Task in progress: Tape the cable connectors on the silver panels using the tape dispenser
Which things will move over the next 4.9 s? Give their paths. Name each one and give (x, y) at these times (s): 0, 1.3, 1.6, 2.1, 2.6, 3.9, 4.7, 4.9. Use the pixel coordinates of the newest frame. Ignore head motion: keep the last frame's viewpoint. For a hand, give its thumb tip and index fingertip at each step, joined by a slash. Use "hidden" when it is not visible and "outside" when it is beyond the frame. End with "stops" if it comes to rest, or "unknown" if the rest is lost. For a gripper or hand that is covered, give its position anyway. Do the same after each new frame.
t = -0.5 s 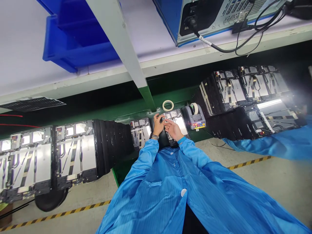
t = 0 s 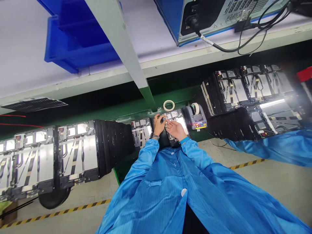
silver panel with cables: (176, 125) (176, 125) (176, 125) (175, 126) (154, 131) (140, 131) stops
strip of cream tape: hidden hidden hidden hidden hidden (200, 131) (210, 127) (205, 122)
left hand: (164, 121)/(166, 117) (166, 119)/(166, 117) (166, 119)/(166, 117) (171, 134)/(166, 127) (150, 136)/(144, 131) (172, 121)/(173, 118) (181, 115)/(178, 111) (179, 115)/(176, 110)
right hand: (171, 122)/(168, 120) (178, 123)/(175, 120) (186, 127)/(183, 123) (186, 130)/(186, 126) (165, 141)/(164, 133) (200, 130)/(201, 133) (203, 130)/(209, 129) (192, 118)/(196, 111)

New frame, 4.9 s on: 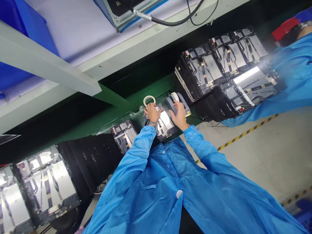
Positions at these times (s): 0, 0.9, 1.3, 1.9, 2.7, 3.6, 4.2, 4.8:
strip of cream tape: (186, 111) (154, 94) hidden hidden hidden (158, 100) (146, 112) (145, 114)
left hand: (161, 109)/(156, 106) (161, 110)/(155, 107) (161, 110)/(155, 107) (161, 110)/(155, 107) (161, 110)/(155, 107) (155, 107)/(151, 104) (149, 119)/(145, 118) (149, 118)/(145, 118)
right hand: (171, 111)/(173, 102) (162, 107)/(157, 95) (164, 108)/(157, 99) (163, 109)/(155, 100) (161, 110)/(155, 100) (161, 110)/(157, 101) (151, 115)/(144, 110) (150, 115)/(143, 113)

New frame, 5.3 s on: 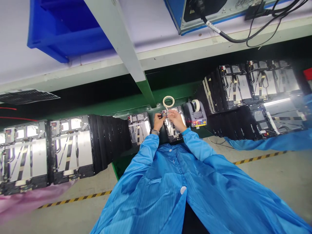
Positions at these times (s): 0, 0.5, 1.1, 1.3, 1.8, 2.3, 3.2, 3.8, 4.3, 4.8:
silver panel with cables: (174, 125) (174, 125) (174, 125) (174, 125) (174, 125) (174, 125) (174, 124) (143, 131) (145, 128) (144, 128)
left hand: (165, 116)/(161, 115) (164, 117)/(161, 113) (164, 117)/(163, 113) (164, 117)/(165, 114) (164, 117)/(165, 114) (165, 116)/(165, 114) (173, 127)/(165, 120) (133, 129)/(133, 129) (134, 127)/(133, 127) (133, 130)/(131, 132)
right hand: (168, 116)/(167, 112) (168, 121)/(167, 117) (167, 120)/(167, 117) (168, 119)/(167, 117) (170, 119)/(167, 119) (171, 120)/(166, 115) (181, 125)/(184, 120) (149, 135)/(148, 129) unknown

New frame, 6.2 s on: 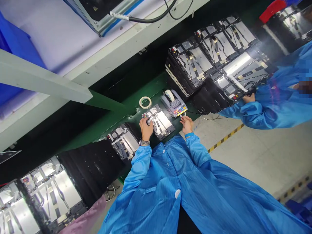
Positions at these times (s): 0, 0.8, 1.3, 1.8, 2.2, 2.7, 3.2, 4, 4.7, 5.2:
strip of cream tape: (185, 115) (163, 104) (148, 97) (149, 97) (152, 96) hidden hidden hidden (154, 98) (141, 112)
left hand: (151, 121)/(149, 118) (158, 110)/(154, 105) (158, 110)/(154, 105) (158, 110)/(154, 106) (158, 111)/(154, 106) (157, 110)/(153, 106) (157, 111)/(154, 107) (159, 110)/(154, 106) (153, 107)/(149, 104) (148, 121)/(144, 120)
right hand: (183, 115)/(185, 116) (171, 111)/(174, 103) (157, 108)/(151, 97) (157, 110)/(151, 97) (160, 103)/(153, 95) (159, 108)/(153, 101) (159, 109)/(154, 102) (157, 110)/(151, 97) (158, 104)/(154, 98) (146, 116)/(139, 112)

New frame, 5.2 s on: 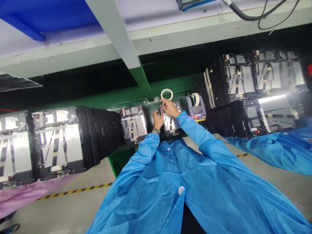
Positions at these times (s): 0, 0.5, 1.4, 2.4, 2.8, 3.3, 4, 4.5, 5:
strip of cream tape: (161, 102) (162, 106) (163, 113) (164, 113) (164, 115) hidden hidden hidden hidden
left hand: (162, 114)/(159, 111) (162, 111)/(160, 110) (162, 112)/(158, 106) (162, 112)/(163, 108) (162, 112)/(163, 109) (162, 112)/(163, 108) (164, 111)/(162, 108) (162, 113)/(159, 111) (170, 126)/(160, 118)
right hand: (165, 108)/(160, 101) (167, 110)/(161, 104) (166, 115)/(165, 112) (168, 111)/(165, 111) (168, 113)/(165, 114) (169, 116)/(164, 110) (178, 120)/(178, 113) (179, 120)/(181, 116) (177, 126)/(181, 117)

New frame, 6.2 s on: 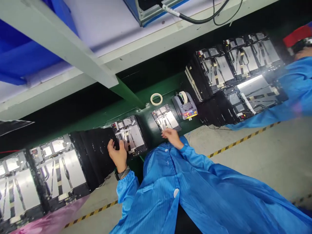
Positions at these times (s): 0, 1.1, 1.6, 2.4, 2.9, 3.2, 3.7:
strip of cream tape: (190, 118) (193, 119) (190, 123) (170, 102) hidden hidden hidden
left hand: (122, 140)/(114, 138) (166, 116)/(162, 111) (168, 109)/(165, 105) (166, 113)/(163, 108) stops
right hand: (162, 132)/(162, 132) (189, 119)/(193, 120) (184, 127)/(189, 126) (167, 110)/(170, 102) (166, 111)/(172, 101) stops

